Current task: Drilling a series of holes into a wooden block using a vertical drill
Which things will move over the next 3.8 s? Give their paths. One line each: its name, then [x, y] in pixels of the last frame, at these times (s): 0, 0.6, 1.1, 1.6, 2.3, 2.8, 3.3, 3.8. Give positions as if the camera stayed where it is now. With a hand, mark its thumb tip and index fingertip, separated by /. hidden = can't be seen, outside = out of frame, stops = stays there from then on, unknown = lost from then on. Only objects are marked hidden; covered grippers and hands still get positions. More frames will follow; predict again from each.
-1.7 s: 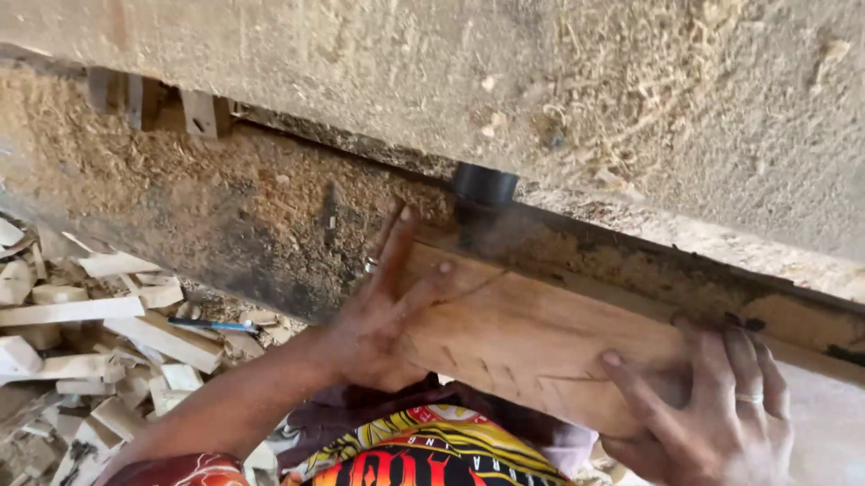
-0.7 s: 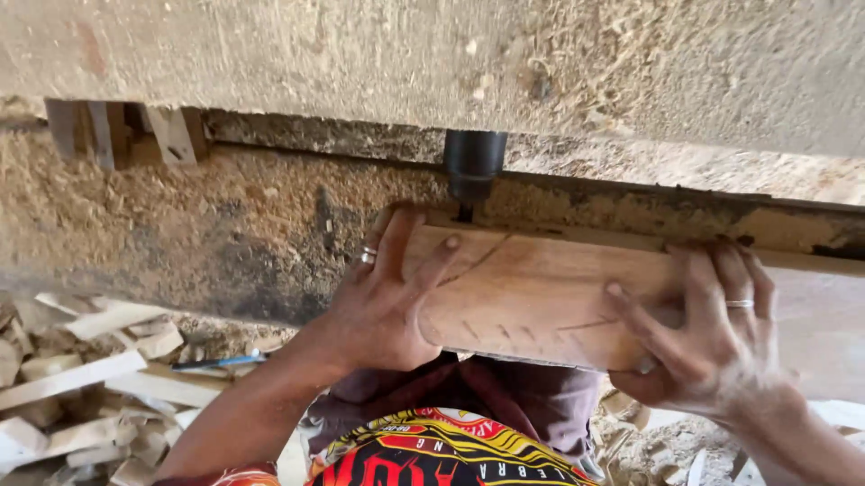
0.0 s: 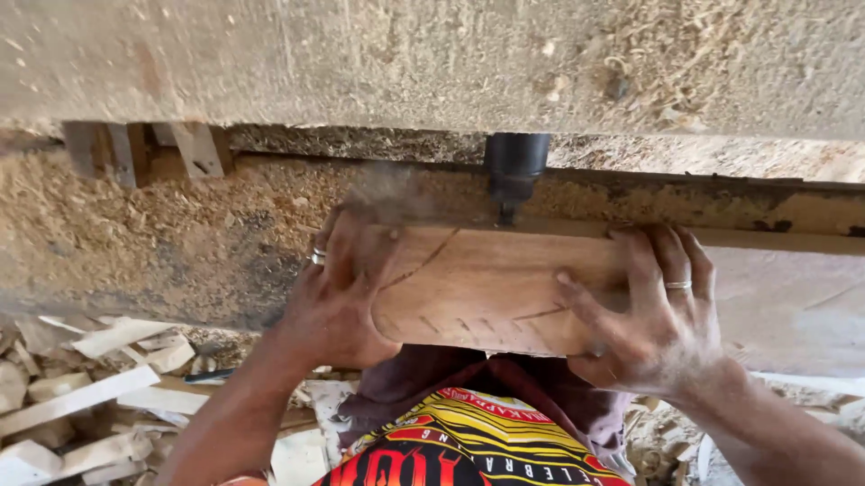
long wooden block with pencil marks: [581, 293] [604, 285] [603, 282] [610, 271] [623, 280] [652, 296] [644, 294] [619, 304]
left hand: [390, 325]/[398, 233] [416, 326]/[420, 242] [433, 317]/[428, 230] [437, 292]/[438, 211] [501, 326]/[471, 228] [504, 317]/[501, 252] [484, 317]/[499, 244] [451, 328]/[466, 257]
right hand: [562, 346]/[561, 271] [572, 320]/[575, 259] [587, 334]/[584, 258] [587, 327]/[606, 256] [626, 340]/[651, 264] [656, 363]/[664, 282] [711, 326]/[744, 271] [697, 339]/[704, 266]

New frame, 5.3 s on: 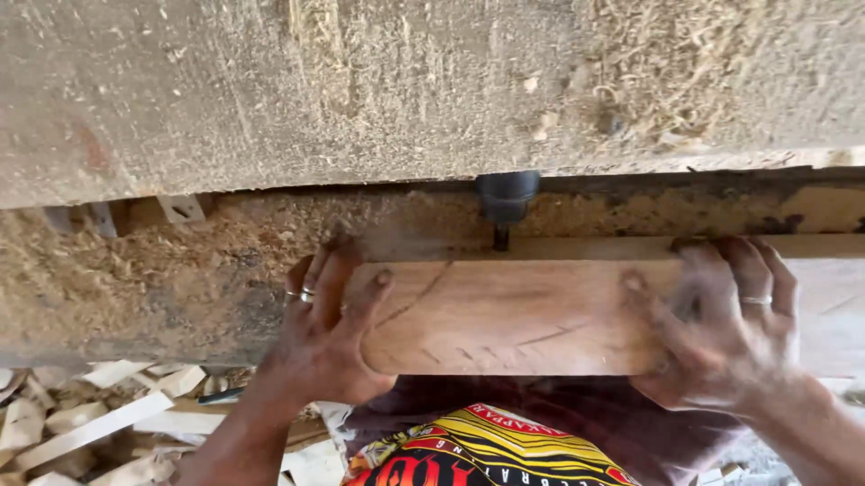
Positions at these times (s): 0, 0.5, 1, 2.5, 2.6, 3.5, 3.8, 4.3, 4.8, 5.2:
long wooden block with pencil marks: [574, 313] [579, 310] [595, 303] [617, 311] [619, 315] [596, 304] [574, 298] [560, 325] [559, 309] [595, 302]
left hand: [392, 346]/[391, 275] [418, 361]/[374, 268] [429, 343]/[401, 263] [469, 344]/[442, 279] [472, 355]/[443, 284] [436, 338]/[435, 266] [409, 343]/[405, 265] [384, 356]/[379, 293] [388, 349]/[355, 256] [447, 342]/[416, 260]
right hand: [644, 328]/[623, 265] [658, 343]/[645, 276] [668, 368]/[680, 273] [739, 313]/[722, 316] [716, 376]/[734, 297] [674, 332]/[668, 279] [631, 345]/[638, 266] [618, 359]/[604, 310] [613, 345]/[613, 275] [664, 368]/[687, 272]

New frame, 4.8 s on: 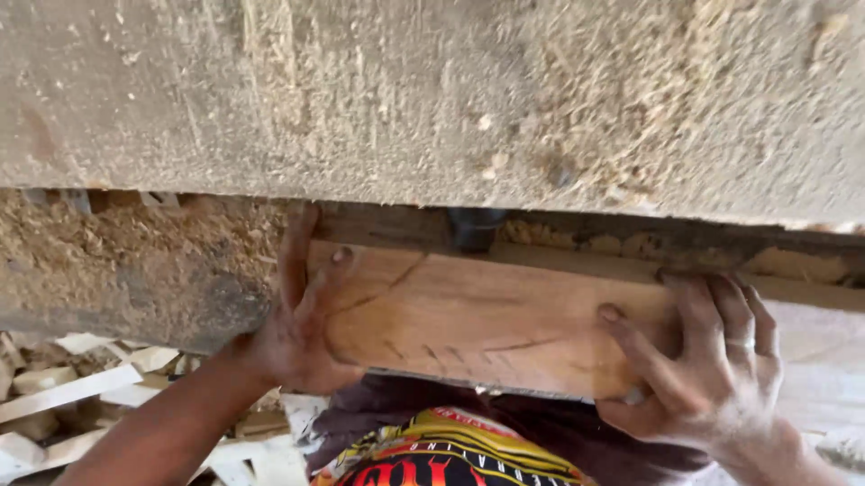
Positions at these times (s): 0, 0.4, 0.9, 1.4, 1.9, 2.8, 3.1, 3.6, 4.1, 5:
long wooden block with pencil marks: [551, 327] [590, 323] [628, 347] [593, 332] [572, 331] [588, 346] [583, 370] [618, 394] [610, 385] [575, 338]
left hand: [374, 348]/[349, 253] [435, 348]/[410, 264] [451, 369]/[446, 284] [398, 340]/[417, 268] [366, 345]/[376, 266] [355, 356]/[364, 262] [367, 362]/[351, 264] [416, 400]/[403, 334] [411, 374]/[423, 315] [368, 339]/[374, 267]
right hand: [603, 368]/[611, 297] [652, 395]/[686, 301] [683, 411]/[697, 334] [636, 389]/[655, 302] [603, 375]/[603, 315] [616, 388]/[603, 320] [608, 412]/[620, 341] [659, 453]/[674, 374] [661, 403]/[637, 360] [598, 377]/[576, 310]

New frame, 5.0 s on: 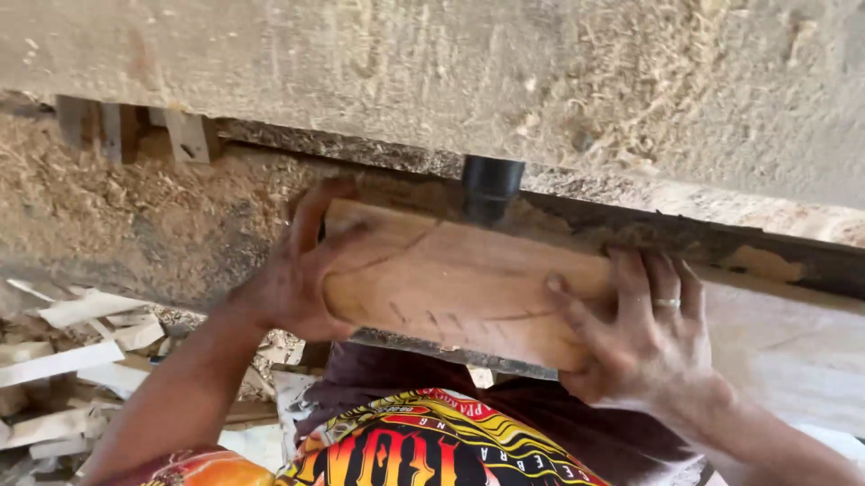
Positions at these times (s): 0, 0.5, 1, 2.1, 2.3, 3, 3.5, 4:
long wooden block with pencil marks: [551, 304] [554, 303] [579, 324] [552, 310] [549, 315] [563, 344] [565, 342] [555, 328]
left hand: [361, 305]/[377, 230] [378, 321]/[381, 223] [408, 335]/[415, 242] [348, 324]/[375, 239] [342, 327]/[370, 231] [393, 355]/[373, 272] [391, 344]/[397, 269] [344, 340]/[378, 233]
right hand: [569, 341]/[554, 274] [582, 356]/[581, 291] [605, 382]/[621, 309] [558, 364]/[549, 292] [569, 353]/[552, 290] [585, 387]/[599, 322] [602, 377]/[591, 324] [568, 368]/[556, 311]

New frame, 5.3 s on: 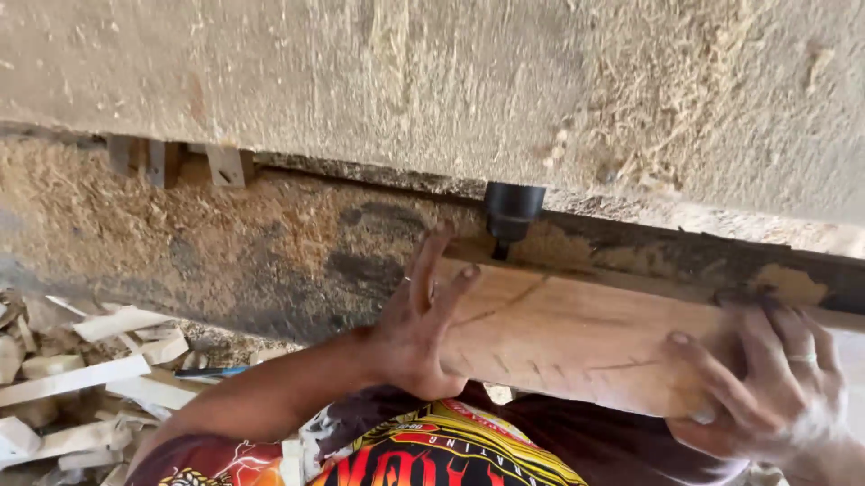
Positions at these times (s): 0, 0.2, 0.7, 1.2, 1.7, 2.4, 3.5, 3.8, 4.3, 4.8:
long wooden block with pencil marks: [632, 346] [634, 344] [634, 338] [608, 337] [620, 333] [620, 337] [623, 298] [620, 311] [607, 314] [603, 300]
left hand: [460, 354]/[467, 268] [461, 352]/[473, 266] [464, 348]/[478, 263] [468, 349]/[465, 273] [469, 342]/[481, 261] [443, 338]/[474, 270] [455, 320]/[466, 236] [451, 321]/[462, 249] [451, 332]/[456, 248] [437, 319]/[453, 227]
right hand: [662, 397]/[679, 326] [660, 398]/[677, 326] [659, 379]/[671, 312] [648, 385]/[661, 332] [665, 387]/[674, 324] [634, 377]/[645, 322] [644, 346]/[639, 283] [637, 348]/[636, 290] [623, 352]/[625, 292] [628, 345]/[640, 287]

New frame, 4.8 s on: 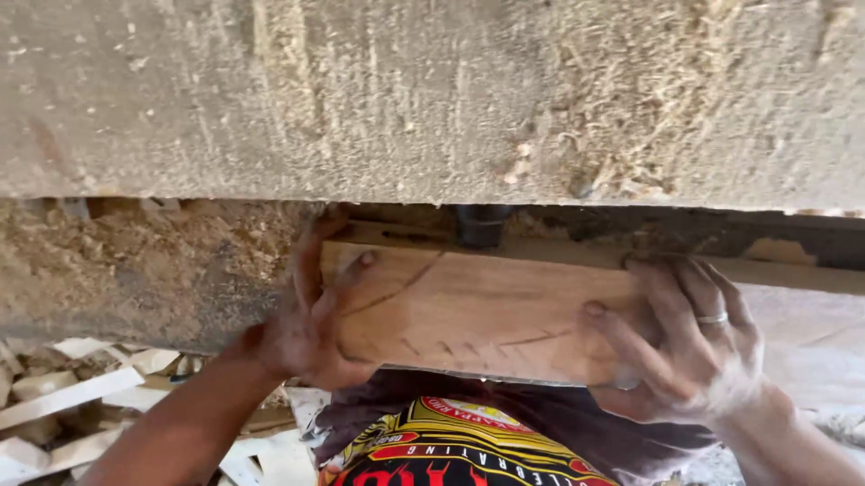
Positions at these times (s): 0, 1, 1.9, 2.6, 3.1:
long wooden block with pencil marks: [554, 319] [588, 349] [601, 368] [584, 388] [585, 391]
left hand: [379, 351]/[373, 256] [412, 362]/[409, 294] [381, 385]/[395, 282] [396, 394]/[375, 324] [412, 389]/[371, 359]
right hand: [587, 363]/[595, 300] [623, 394]/[632, 321] [610, 419]/[608, 370] [601, 417]/[631, 359] [614, 416]/[634, 366]

